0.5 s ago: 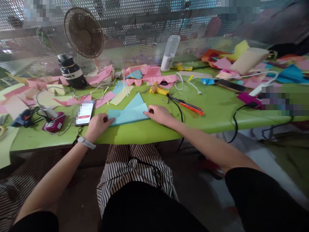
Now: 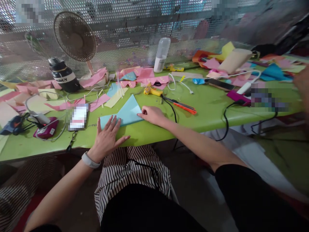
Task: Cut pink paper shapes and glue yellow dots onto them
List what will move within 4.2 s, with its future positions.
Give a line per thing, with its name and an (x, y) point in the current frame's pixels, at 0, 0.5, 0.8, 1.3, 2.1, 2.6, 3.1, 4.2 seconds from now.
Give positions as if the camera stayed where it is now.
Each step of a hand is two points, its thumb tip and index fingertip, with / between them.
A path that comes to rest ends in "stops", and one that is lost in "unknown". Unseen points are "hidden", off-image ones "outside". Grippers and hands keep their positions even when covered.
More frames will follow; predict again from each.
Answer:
left hand: (128, 136)/(123, 119) (132, 139)/(125, 122) (131, 139)/(126, 122) (132, 140)/(126, 122) (139, 138)/(132, 121) (140, 138)/(132, 121) (140, 139)/(131, 121) (129, 143)/(120, 124)
right hand: (138, 115)/(143, 116) (138, 114)/(143, 115) (139, 114)/(143, 115) (140, 115)/(143, 112) (139, 115)/(143, 111) (140, 116)/(144, 112) (140, 115)/(143, 112) (137, 136)/(137, 120)

